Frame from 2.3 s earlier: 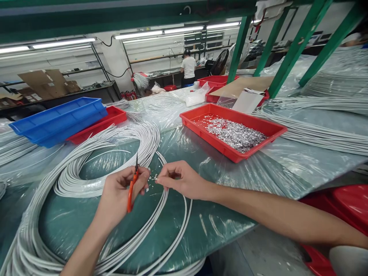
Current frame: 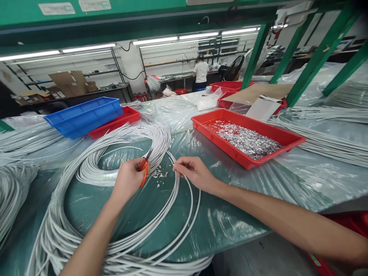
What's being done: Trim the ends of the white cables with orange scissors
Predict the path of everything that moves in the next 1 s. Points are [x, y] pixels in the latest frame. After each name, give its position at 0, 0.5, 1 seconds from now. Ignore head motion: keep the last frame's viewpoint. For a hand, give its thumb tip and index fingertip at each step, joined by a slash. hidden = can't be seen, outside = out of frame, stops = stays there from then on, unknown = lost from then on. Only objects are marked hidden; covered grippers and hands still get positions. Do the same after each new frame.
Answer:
orange-handled scissors: [145, 166] [144, 172] [150, 173]
single white cable: [195, 217] [201, 250] hidden
left hand: [149, 167]/[144, 174] [145, 172]/[143, 177] [147, 176]/[142, 182]
right hand: [173, 165]/[174, 173] [192, 183]/[188, 174] outside

